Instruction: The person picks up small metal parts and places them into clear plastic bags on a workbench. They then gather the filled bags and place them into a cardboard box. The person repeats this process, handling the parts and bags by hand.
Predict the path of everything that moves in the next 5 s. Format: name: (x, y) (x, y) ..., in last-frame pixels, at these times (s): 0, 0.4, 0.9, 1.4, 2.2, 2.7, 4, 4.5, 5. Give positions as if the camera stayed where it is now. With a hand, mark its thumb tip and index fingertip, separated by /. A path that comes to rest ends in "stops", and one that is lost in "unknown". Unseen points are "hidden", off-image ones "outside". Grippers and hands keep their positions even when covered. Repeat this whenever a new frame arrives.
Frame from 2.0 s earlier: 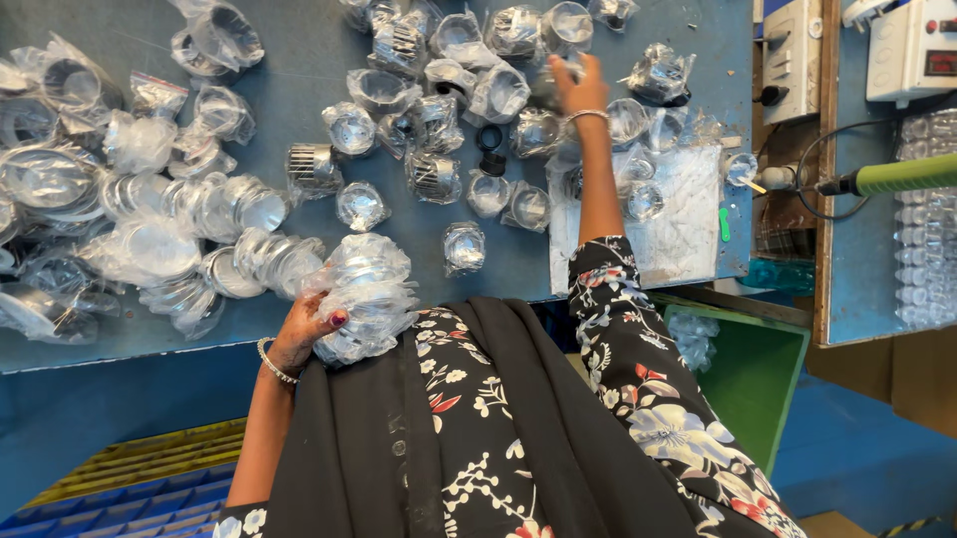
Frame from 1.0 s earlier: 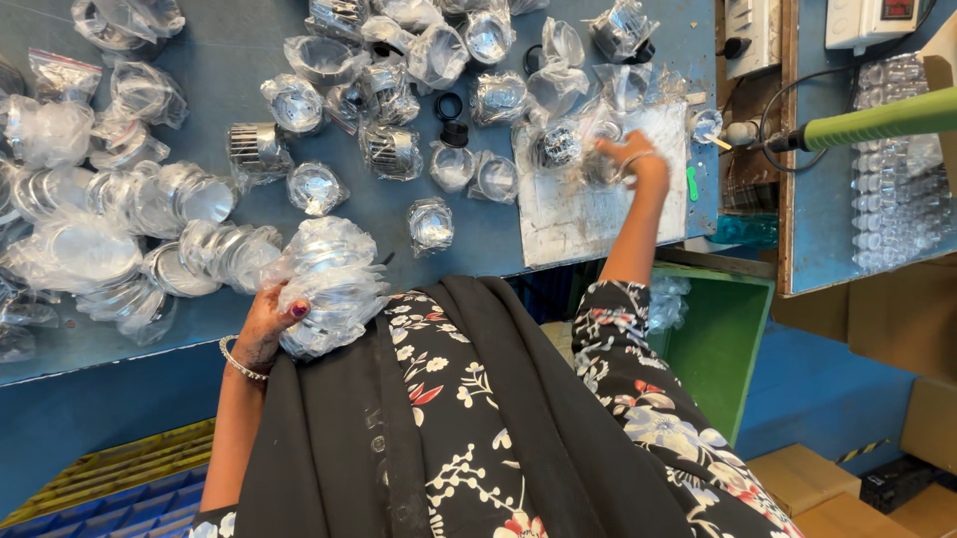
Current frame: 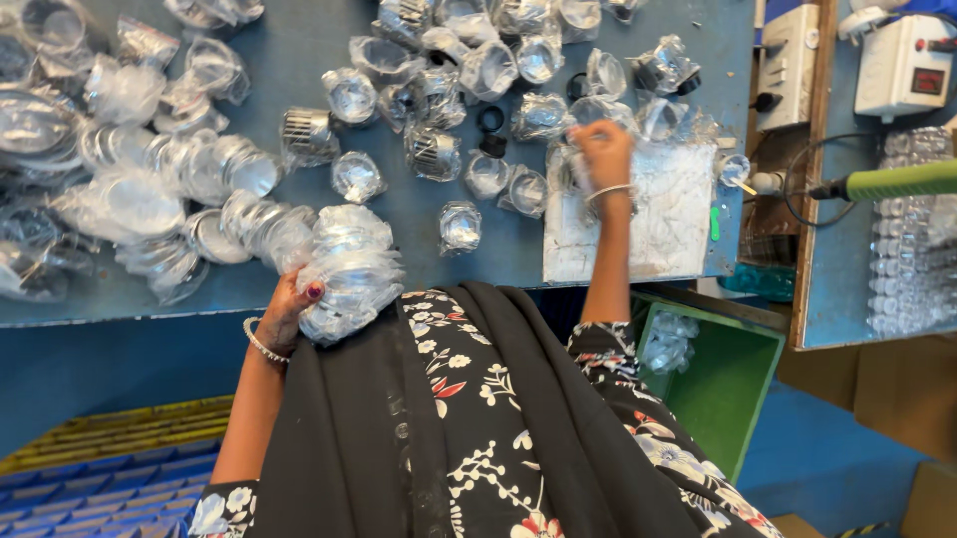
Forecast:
bundle of bagged white discs: (348, 273) (293, 286) (215, 348) (99, 217) (87, 131) (274, 182) stops
left hand: (314, 288)/(330, 257) (241, 313)/(273, 274) (156, 384)/(187, 326) (115, 201)/(87, 192) (152, 191)/(66, 140) (151, 187)/(45, 98) outside (412, 434)/(416, 408) (346, 422)/(355, 410)
right hand: (568, 117)/(574, 128) (457, 186)/(462, 174) (407, 221)/(407, 211) (308, 281)/(310, 266) (318, 269)/(324, 258) (328, 268)/(334, 261) (436, 423)/(434, 423) (434, 422)/(435, 403) (416, 343)/(419, 335)

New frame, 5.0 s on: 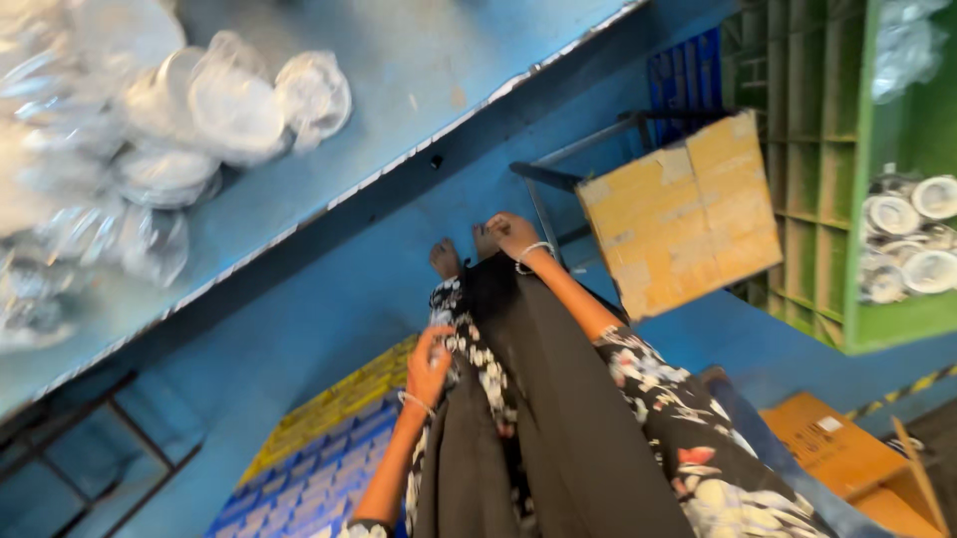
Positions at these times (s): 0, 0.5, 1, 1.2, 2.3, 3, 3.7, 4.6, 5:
black plastic ring: hidden hidden hidden hidden (367, 79) outside outside outside outside
right hand: (482, 231)/(481, 221) (417, 177)/(421, 161) (433, 164)/(442, 166) (467, 179)/(468, 185) (369, 62)/(347, 49) outside unknown

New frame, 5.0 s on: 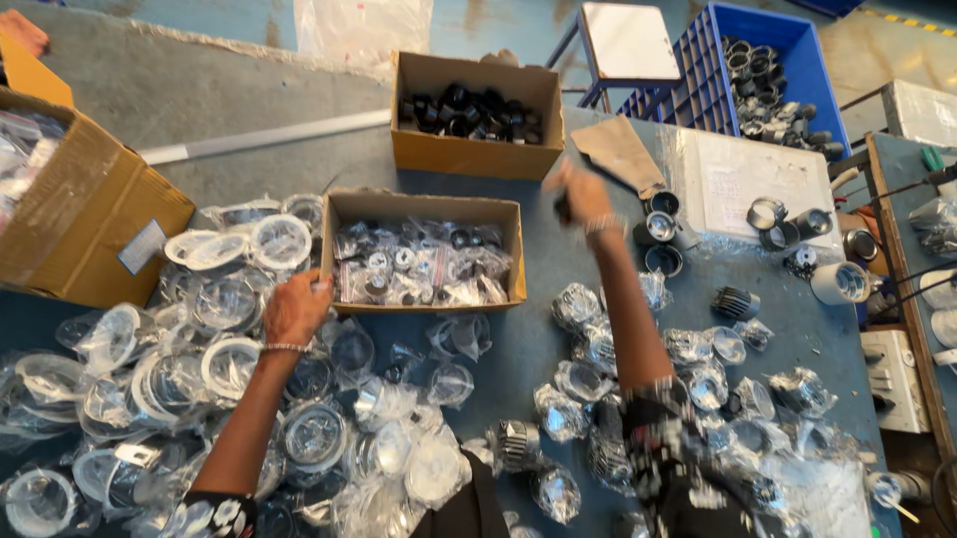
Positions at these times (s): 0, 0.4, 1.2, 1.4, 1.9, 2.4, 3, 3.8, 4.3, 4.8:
cardboard box of bagged parts: (423, 254) (423, 253) (435, 309) stops
black plastic ring: hidden hidden (652, 427) (644, 421) (608, 495) (600, 471) (574, 471) (539, 466) (553, 492) (520, 499)
black plastic ring: hidden hidden (657, 449) (646, 462) (616, 495) (607, 478) (588, 466) (557, 458) (565, 488) (538, 491)
black plastic ring: hidden hidden (732, 409) (732, 409) (732, 409) (708, 388) (609, 458) (571, 451) (583, 481) (548, 482)
black plastic ring: hidden hidden hidden hidden hidden hidden hidden (677, 436) (670, 434) (584, 399)
left hand: (332, 279)/(320, 272) (377, 228)/(355, 221) (419, 479)/(416, 441) (491, 489)/(496, 465) (598, 447)/(628, 448) (605, 444)/(626, 440) (573, 447)/(593, 435) (540, 439)/(561, 426) (567, 467)/(582, 449) (527, 472)/(545, 451)
right hand: (565, 155)/(556, 189) (566, 130)/(561, 126) (648, 447)/(666, 427) (632, 422)/(643, 410) (634, 521)/(628, 495) (695, 385)/(697, 380) (619, 392)/(611, 385) (666, 435)/(669, 427) (675, 429)/(683, 422) (574, 401)/(580, 400)

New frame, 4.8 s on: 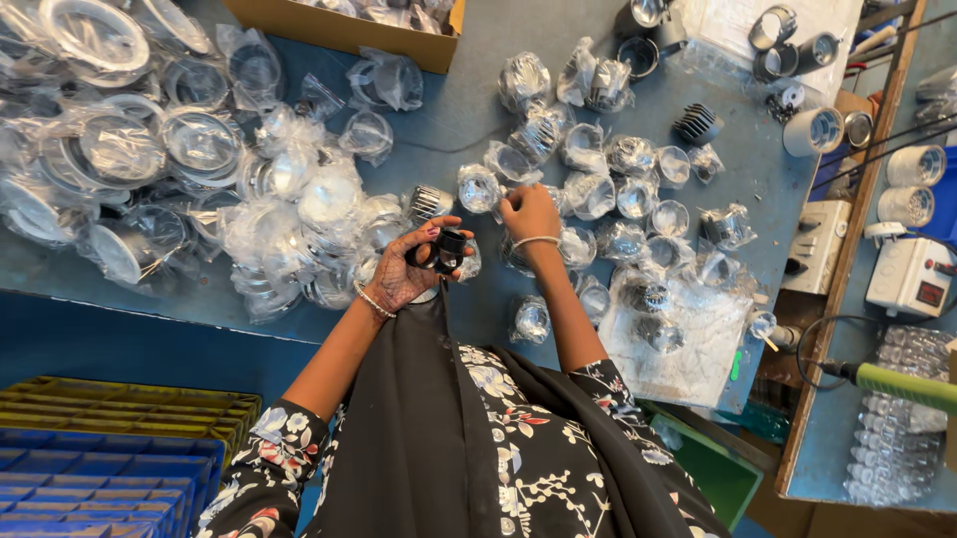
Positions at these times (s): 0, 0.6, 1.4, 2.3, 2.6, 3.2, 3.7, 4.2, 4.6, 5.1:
black plastic ring: (422, 254) (418, 241) (396, 208) (414, 46) hidden hidden hidden hidden hidden hidden
black plastic ring: (446, 262) (447, 247) (433, 213) (440, 57) hidden hidden hidden hidden hidden hidden
black plastic ring: (450, 242) (448, 224) (426, 187) (440, 19) hidden hidden hidden hidden hidden hidden
black plastic ring: (516, 200) (516, 161) (515, 94) hidden hidden hidden hidden hidden hidden hidden
small bagged metal part: hidden hidden hidden hidden hidden hidden hidden (555, 131) (570, 125) (438, 192)
left hand: (432, 231)/(457, 221) (425, 217)/(451, 205) (394, 182)/(427, 158) (406, 17)/(425, 6) unknown
right hand: (505, 199)/(511, 201) (528, 183)/(527, 184) (524, 87)/(511, 71) (537, 112)/(536, 97) (595, 182)/(593, 172) (571, 214)/(566, 207) (567, 160)/(574, 149) (562, 129)/(542, 96) (556, 131)/(576, 105) (573, 225)/(574, 214)

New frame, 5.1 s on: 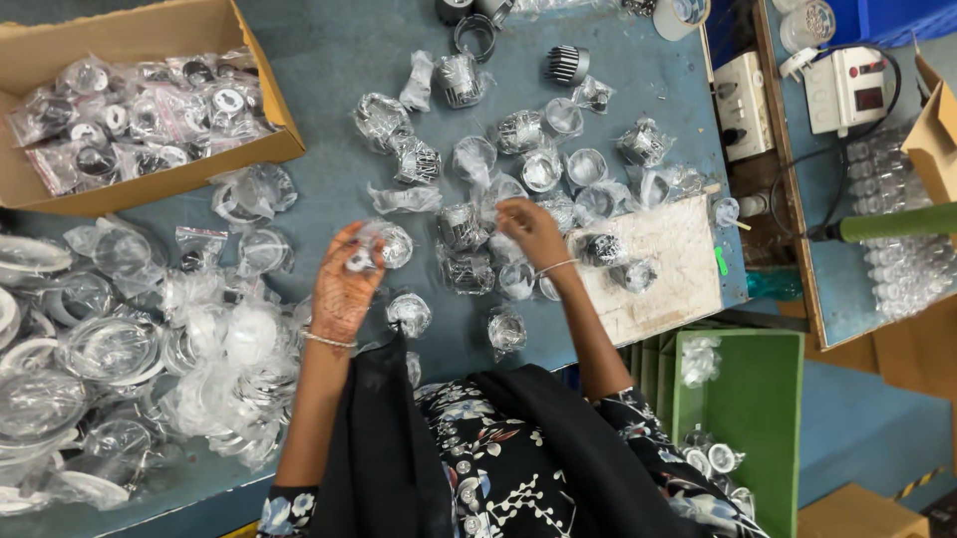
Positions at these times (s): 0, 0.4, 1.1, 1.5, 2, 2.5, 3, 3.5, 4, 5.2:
small bagged metal part: (363, 254) (326, 244) (429, 252) (420, 242) (165, 104) hidden hidden hidden hidden hidden
small bagged metal part: (594, 94) (592, 90) (501, 215) (429, 230) hidden hidden hidden hidden hidden hidden
clear bag with lens: (404, 199) (404, 199) (404, 199) (404, 199) (404, 199) (391, 198) (435, 254) (459, 312) (477, 317) (596, 267)
left hand: (354, 246)/(357, 226) (312, 233)/(319, 215) (405, 232)/(428, 227) (405, 229)/(412, 220) (55, 102)/(91, 72) (396, 253)/(372, 227) (427, 263)/(406, 235) (449, 293)/(451, 285) (441, 300)/(438, 296) (571, 275)/(572, 267)
right hand: (502, 216)/(498, 205) (578, 87)/(595, 39) (487, 210)/(477, 190) (486, 248)/(468, 227) (528, 235)/(521, 218) (407, 212)/(398, 178) (439, 269)/(434, 260) (463, 296)/(458, 297) (479, 303)/(468, 299) (598, 266)/(584, 264)

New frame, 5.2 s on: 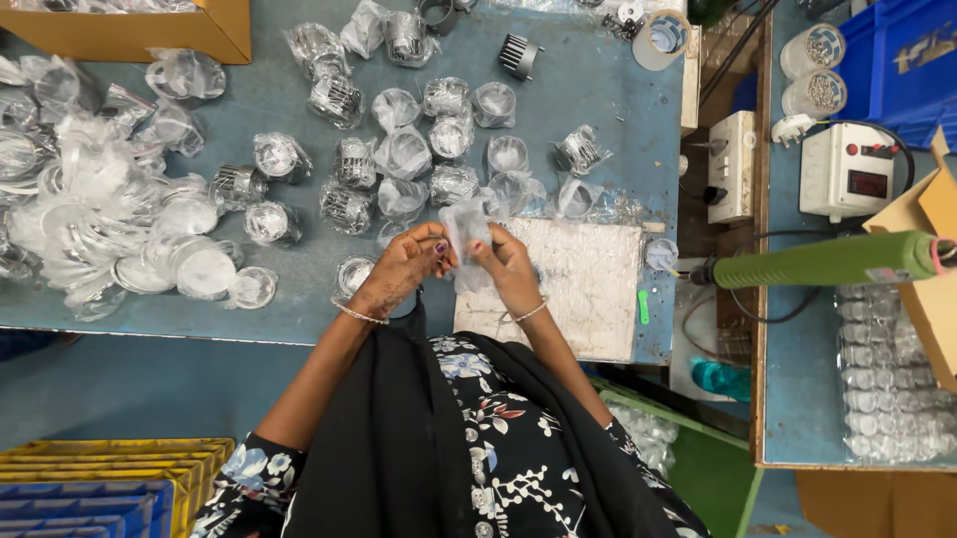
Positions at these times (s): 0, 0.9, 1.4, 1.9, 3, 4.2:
clear bag with lens: (467, 242) (469, 257) (472, 245) (459, 243) (450, 258) (527, 279)
round metal housing: (526, 279) (526, 279) (526, 279) (526, 279) (526, 279) (571, 261)
left hand: (443, 246)/(454, 243) (447, 265)/(442, 265) (450, 262)/(452, 259) (457, 256)/(454, 250) (438, 261)/(436, 248) (405, 227)/(395, 205)
right hand: (473, 244)/(465, 242) (487, 248)/(469, 236) (480, 244)/(474, 250) (466, 253)/(473, 247) (458, 253)/(450, 258) (556, 273)/(563, 269)

